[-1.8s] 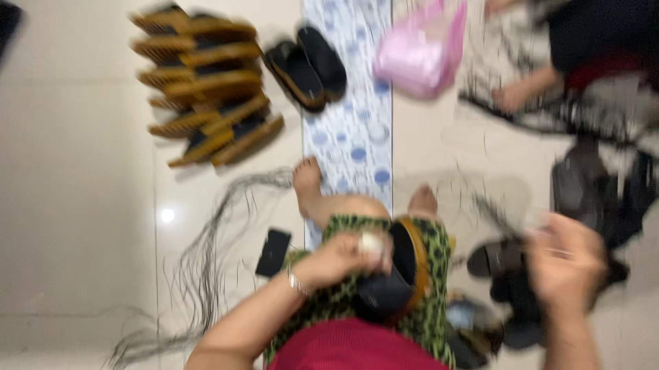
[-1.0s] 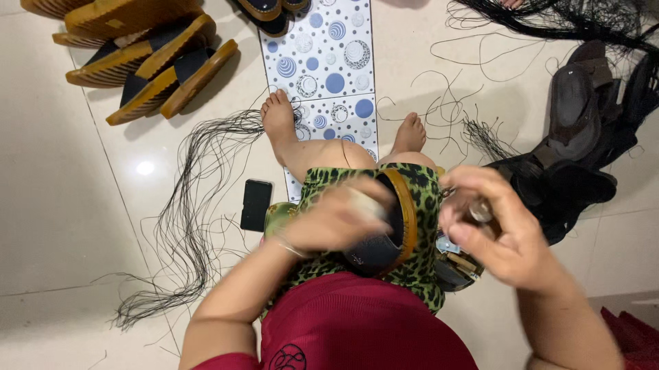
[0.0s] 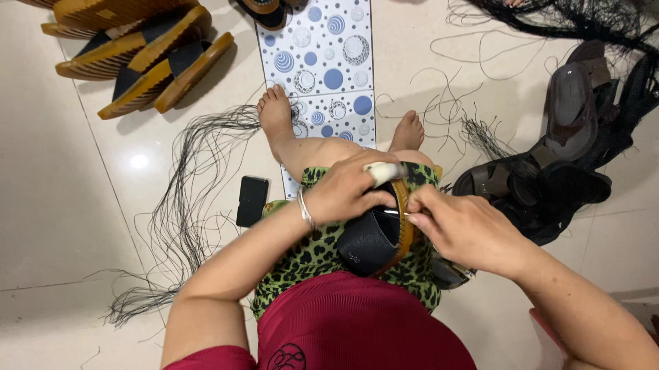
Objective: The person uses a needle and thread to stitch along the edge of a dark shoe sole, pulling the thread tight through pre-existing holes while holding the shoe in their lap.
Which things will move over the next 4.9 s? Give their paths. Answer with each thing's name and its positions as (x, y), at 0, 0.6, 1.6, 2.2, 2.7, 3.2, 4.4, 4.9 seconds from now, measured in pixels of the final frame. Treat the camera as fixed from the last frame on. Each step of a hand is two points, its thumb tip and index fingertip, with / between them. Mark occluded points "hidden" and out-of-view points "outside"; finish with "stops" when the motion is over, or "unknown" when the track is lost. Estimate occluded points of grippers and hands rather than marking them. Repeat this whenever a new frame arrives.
black slide sandal with tan sole: (378, 228) (385, 225) (396, 220) (381, 222) (377, 221) (377, 221) (377, 221) (391, 223)
metal stitching awl: (410, 215) (415, 217) (447, 209) (462, 265) (537, 188) hidden hidden (447, 209)
black stitching thread strand: (389, 211) (393, 214) (403, 215) (428, 227) (381, 211) (387, 214) (386, 211) hidden
left hand: (399, 204)/(388, 188) (395, 220)/(382, 220) (390, 208)/(379, 205) (374, 185)/(362, 197) (352, 200)/(356, 184) (338, 228)/(324, 231) (219, 142)/(209, 151) (409, 238)/(393, 159)
right hand: (417, 220)/(416, 212) (419, 222)/(417, 207) (444, 228)/(422, 207) (443, 235)/(432, 253) (494, 170)/(493, 173) (641, 144)/(624, 141) (451, 223)/(427, 194) (455, 230)/(415, 206)

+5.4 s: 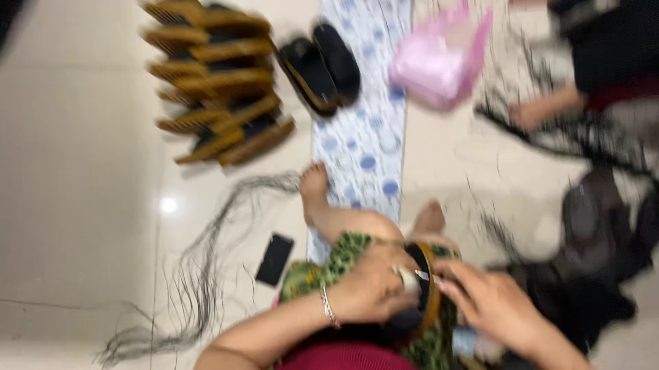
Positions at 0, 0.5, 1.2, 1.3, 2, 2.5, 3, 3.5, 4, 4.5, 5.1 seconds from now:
black slide sandal with tan sole: (417, 295) (411, 283) (400, 288) (398, 292) (401, 289) (400, 290) (400, 290) (400, 290) (417, 291) (406, 297) (419, 299)
metal stitching awl: (432, 279) (466, 301) (526, 340) (555, 313) (482, 338) (492, 314) (501, 291) (494, 279) hidden hidden (460, 320)
black stitching thread strand: hidden hidden hidden (408, 275) (446, 295) (409, 282) (410, 262) (417, 277) (400, 274) (408, 299) hidden
left hand: (416, 295)/(417, 290) (409, 266)/(399, 266) (393, 252)/(373, 262) (388, 245)/(369, 257) (394, 254)/(396, 248) (372, 291)/(355, 298) (349, 160)/(374, 166) (387, 245)/(388, 247) (233, 233)/(245, 243) (362, 282)/(350, 242) (423, 328)/(431, 263)
right hand: (441, 287)/(435, 268) (486, 281)/(463, 255) (498, 340)/(485, 334) (506, 320)/(496, 298) (450, 304)/(433, 302) (639, 246)/(646, 237) (455, 270)/(445, 303) (450, 271)/(460, 245) (443, 304)/(458, 286) (469, 333)/(461, 307) (463, 333)/(441, 317)

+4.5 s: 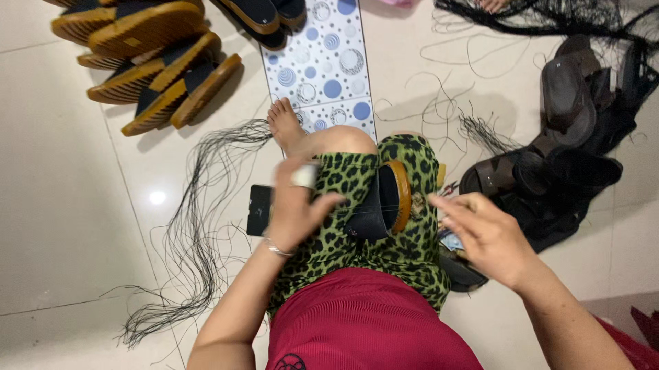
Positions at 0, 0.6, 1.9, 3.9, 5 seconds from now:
black slide sandal with tan sole: (381, 201) (394, 200) (387, 203) (373, 201) (396, 202)
metal stitching awl: hidden (437, 208) (407, 201) hidden (439, 213)
left hand: (337, 200)/(316, 163) (402, 226)/(398, 160) (381, 208)/(387, 196) (346, 179)/(327, 171) (404, 223)/(392, 164)
right hand: (447, 219)/(436, 197) (440, 219)/(418, 211) (409, 206)/(409, 188) (428, 193)/(424, 220) (440, 232)/(418, 207)

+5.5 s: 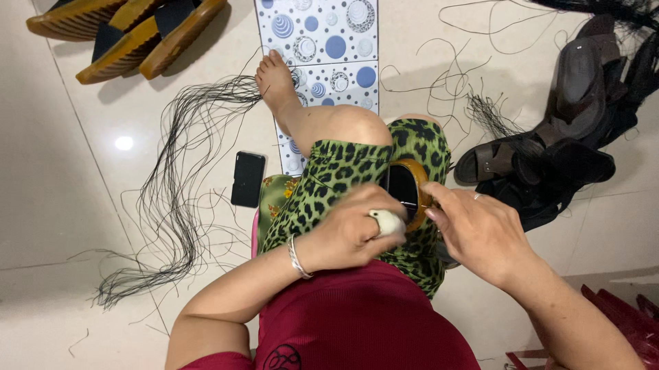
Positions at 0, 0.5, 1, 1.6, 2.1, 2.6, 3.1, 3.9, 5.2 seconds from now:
black slide sandal with tan sole: (402, 197) (401, 197) (400, 203) (389, 205) (389, 205) (389, 205) (390, 201) (403, 199) (405, 204)
metal stitching awl: (426, 206) (426, 208) (515, 232) (423, 230) (432, 222) (442, 214) (453, 205) (427, 203) hidden
black stitching thread strand: hidden (404, 207) (405, 214) (402, 213) (413, 207) (423, 202) (386, 201) hidden hidden
left hand: (396, 234)/(393, 230) (396, 243)/(398, 241) (391, 200)/(398, 177) (400, 225)/(399, 221) (363, 192)/(391, 168) (343, 157)/(333, 131) (227, 125)/(213, 119) (397, 220)/(387, 211) (399, 201)/(406, 172)
right hand: (430, 212)/(427, 187) (425, 211)/(424, 192) (514, 238)/(491, 200) (419, 219)/(420, 206) (442, 203)/(443, 177) (460, 188)/(444, 215) (449, 229)/(428, 204) (427, 213)/(423, 189) (453, 234)/(449, 243)

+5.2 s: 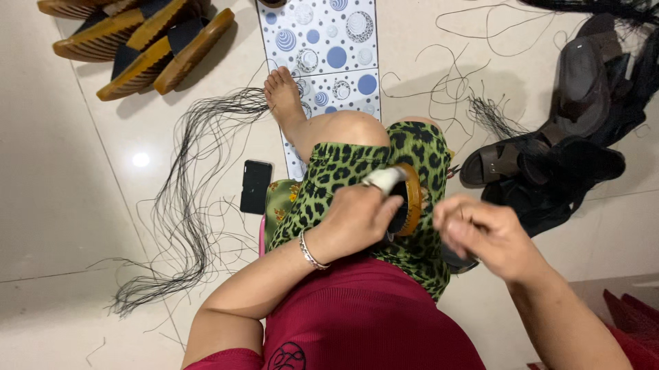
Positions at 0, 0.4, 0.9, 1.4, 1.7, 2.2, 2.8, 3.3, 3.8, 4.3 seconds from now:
black slide sandal with tan sole: (402, 202) (400, 201) (387, 201) (387, 200) (387, 200) (395, 196) (401, 195) (402, 199) (390, 192) (390, 192)
metal stitching awl: hidden hidden (437, 215) (464, 207) (484, 202) (452, 201) (430, 197) (445, 210) (462, 226) hidden
black stitching thread strand: hidden (423, 193) (410, 196) (397, 199) (393, 200) (392, 191) hidden hidden (415, 212) (405, 206)
left hand: (396, 200)/(402, 171) (379, 216)/(389, 195) (329, 160)/(354, 153) (366, 165)/(373, 148) (221, 131)/(225, 150) (392, 211)/(392, 147) (402, 222)/(390, 203) (402, 202)/(407, 182) (388, 193)/(392, 177) (363, 211)/(373, 217)
right hand: (449, 230)/(445, 239) (449, 188)/(441, 192) (424, 207)/(421, 185) (472, 175)/(456, 208) (466, 206)/(458, 168) (450, 224)/(425, 197) (431, 205)/(428, 187) (519, 236)/(464, 204) (430, 228)/(414, 221) (518, 165)/(521, 139)

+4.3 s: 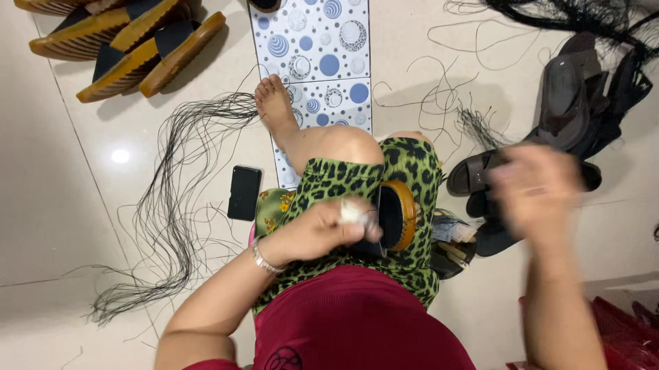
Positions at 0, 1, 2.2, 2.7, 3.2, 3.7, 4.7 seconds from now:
black slide sandal with tan sole: (389, 218) (389, 218) (396, 209) (383, 218) (399, 215) (393, 205) (384, 216)
metal stitching awl: hidden hidden (423, 212) (433, 213) (444, 214) (421, 211) (424, 238)
black stitching thread strand: (400, 224) (386, 214) hidden (391, 215) (291, 146) (292, 142) (394, 221)
left hand: (360, 231)/(369, 236) (236, 132)/(235, 148) (385, 224)/(392, 219) (324, 163)/(330, 144) (413, 236)/(400, 187) (393, 245)/(397, 237) (385, 215)/(390, 196)
right hand: (508, 182)/(511, 158) (451, 226)/(437, 189) (423, 222)/(418, 205) (519, 225)/(499, 199) (450, 232)/(422, 209) (422, 221)/(423, 207) (410, 235)/(395, 226)

